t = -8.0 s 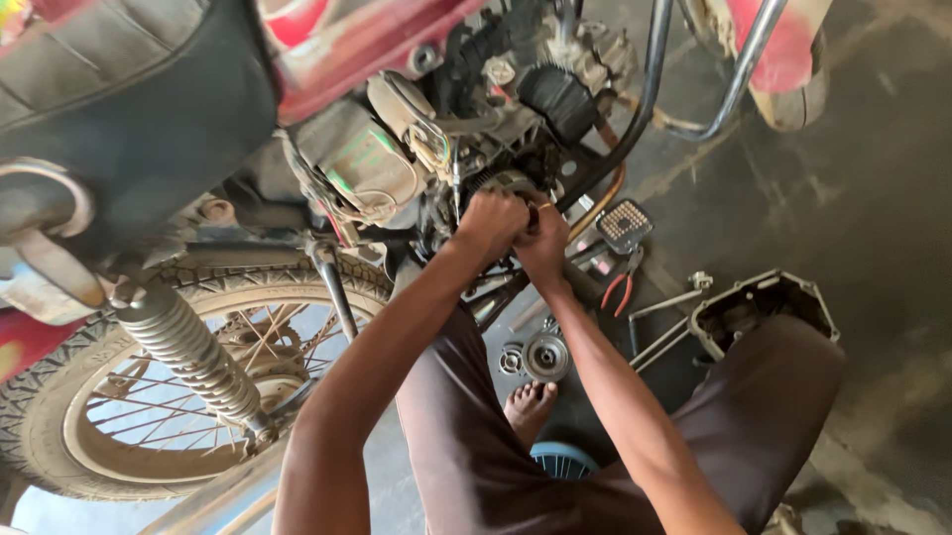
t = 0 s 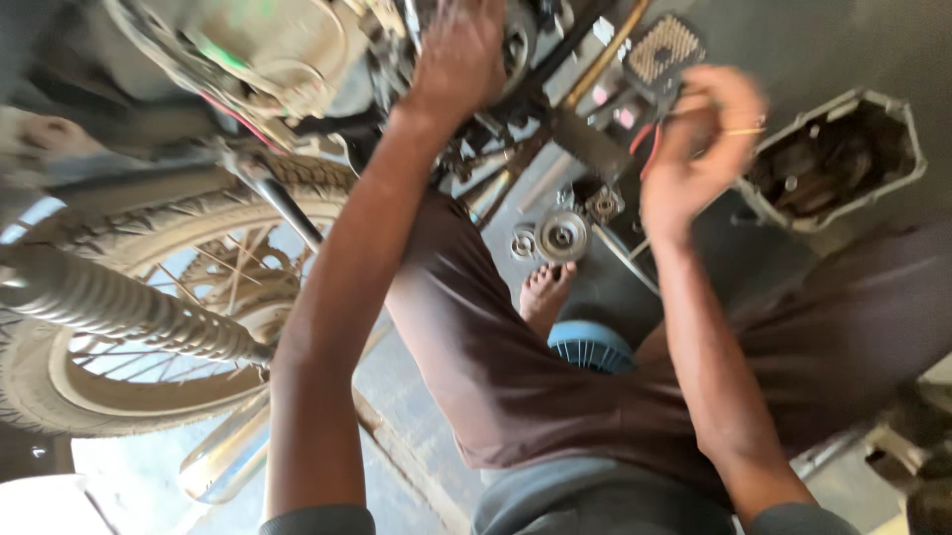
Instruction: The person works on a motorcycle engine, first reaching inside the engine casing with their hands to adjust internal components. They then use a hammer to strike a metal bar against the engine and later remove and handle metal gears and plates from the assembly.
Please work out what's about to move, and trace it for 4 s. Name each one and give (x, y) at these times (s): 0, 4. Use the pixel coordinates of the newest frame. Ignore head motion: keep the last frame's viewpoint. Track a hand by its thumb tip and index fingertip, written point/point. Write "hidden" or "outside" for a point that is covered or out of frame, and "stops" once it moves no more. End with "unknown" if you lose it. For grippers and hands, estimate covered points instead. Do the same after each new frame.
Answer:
left hand: (480, 48)/outside outside
right hand: (686, 112)/(698, 89) (637, 111)/(640, 113)

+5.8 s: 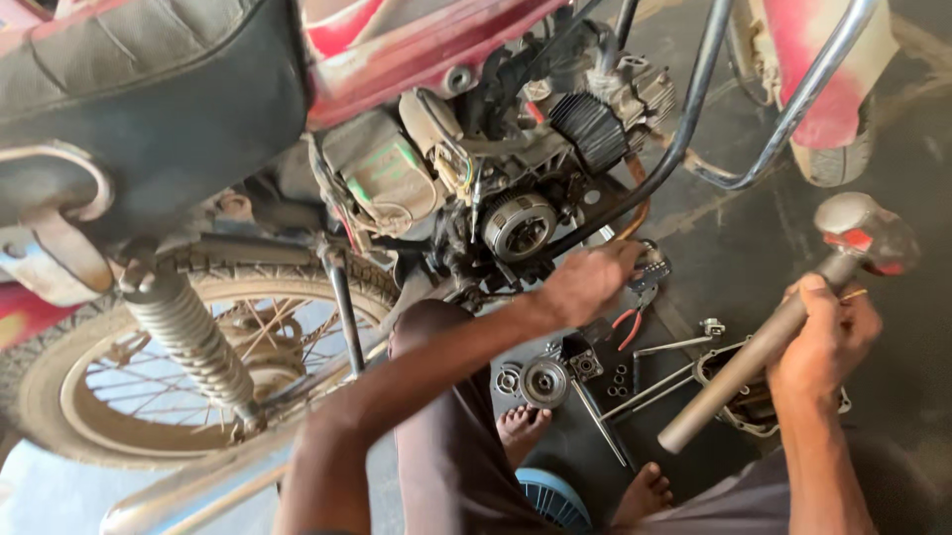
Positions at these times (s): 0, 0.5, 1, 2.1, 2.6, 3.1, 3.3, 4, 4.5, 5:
steel-handled hammer with red-marked head: (796, 309) (734, 305) (734, 292) (680, 270) (684, 261) (751, 253) (747, 255) (725, 270) (710, 268) (700, 271)
flat metal chisel bar: (632, 260) (599, 236) (576, 228) (578, 219) (576, 219) (575, 225) (571, 218) (579, 220) stops
left hand: (627, 271)/(636, 246) (597, 259)/(622, 224) (599, 248)/(615, 216) (604, 230)/(612, 209) (606, 225)/(610, 206) (611, 238)/(615, 217) (608, 234)/(611, 214) (617, 235)/(620, 215) stops
right hand: (812, 287)/(807, 290) (743, 269)/(724, 268) (740, 255)/(725, 255) (666, 249)/(670, 246) (686, 236)/(690, 241) (745, 222)/(749, 223) (738, 226)/(740, 233) (718, 232)/(724, 236) (696, 248)/(706, 241) (684, 250)/(693, 259)

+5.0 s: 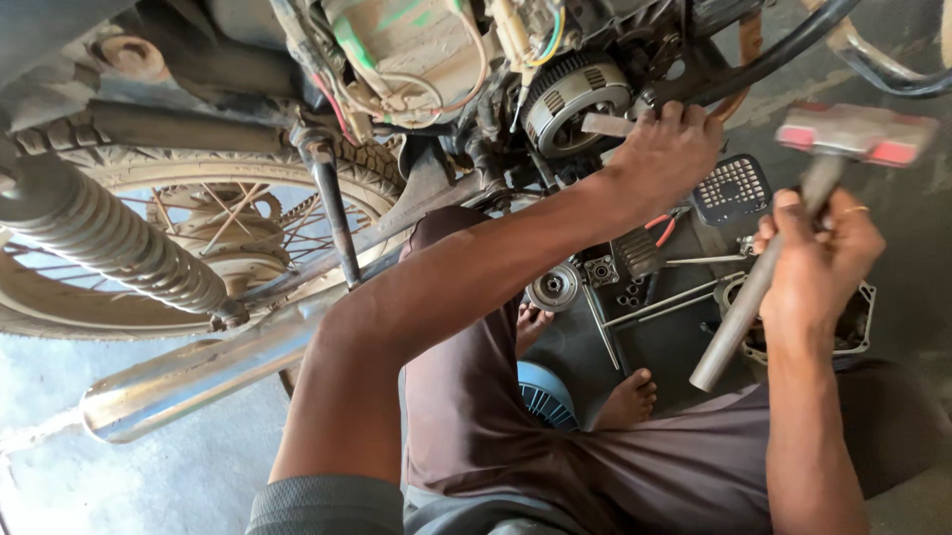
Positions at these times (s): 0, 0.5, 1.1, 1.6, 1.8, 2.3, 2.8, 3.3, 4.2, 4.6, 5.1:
steel-handled hammer with red-marked head: (788, 230) (768, 222) (772, 233) (863, 266) (856, 257) (822, 229) (829, 231) (843, 246) (765, 215) (849, 254) (833, 256)
flat metal chisel bar: (640, 131) (638, 129) (617, 126) (640, 125) (639, 124) (642, 129) (644, 130) (639, 125) (636, 125) (651, 127) (649, 128)
left hand: (684, 157)/(694, 130) (683, 156)/(696, 124) (664, 154)/(676, 122) (683, 146)/(699, 116) (677, 143)/(695, 112) (683, 147)/(698, 117) (683, 162)/(701, 128) (678, 145)/(699, 109) (684, 145)/(693, 114) (704, 154)/(729, 106) (692, 157)/(716, 124)
right hand: (776, 199)/(783, 213) (754, 194)/(763, 196) (763, 201)/(772, 205) (904, 213)/(906, 218) (886, 208)/(902, 207) (838, 202)/(826, 215) (828, 189)/(845, 171) (849, 203)/(871, 184) (754, 189)/(762, 200) (873, 204)/(887, 190) (851, 211)/(852, 202)

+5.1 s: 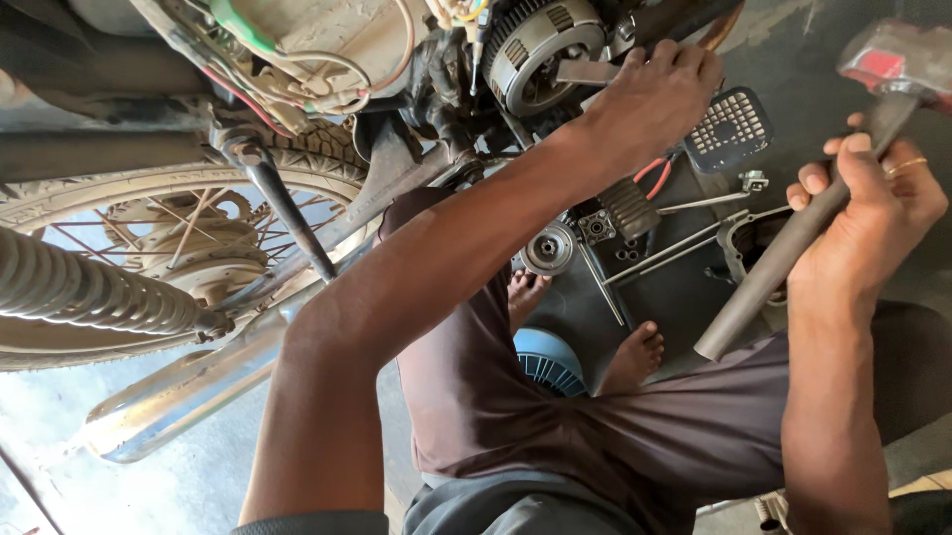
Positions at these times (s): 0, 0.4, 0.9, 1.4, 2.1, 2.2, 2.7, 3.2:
steel-handled hammer with red-marked head: (833, 198) (825, 200) (750, 194) (769, 177) (825, 201) (773, 161) (878, 205) (845, 194)
left hand: (672, 101)/(695, 61) (680, 95)/(697, 55) (676, 94)/(695, 57) (681, 88)/(695, 53) (662, 79)/outside (672, 83)/(707, 21) (680, 76)/(715, 19) (684, 73)/(713, 12)
right hand: (850, 144)/(851, 134) (841, 142)/(842, 133) (752, 166)/(758, 153) (763, 152)/(769, 149) (859, 123)/(847, 133) (782, 134)/(784, 135) (929, 155)/(910, 162) (861, 141)/(871, 128)

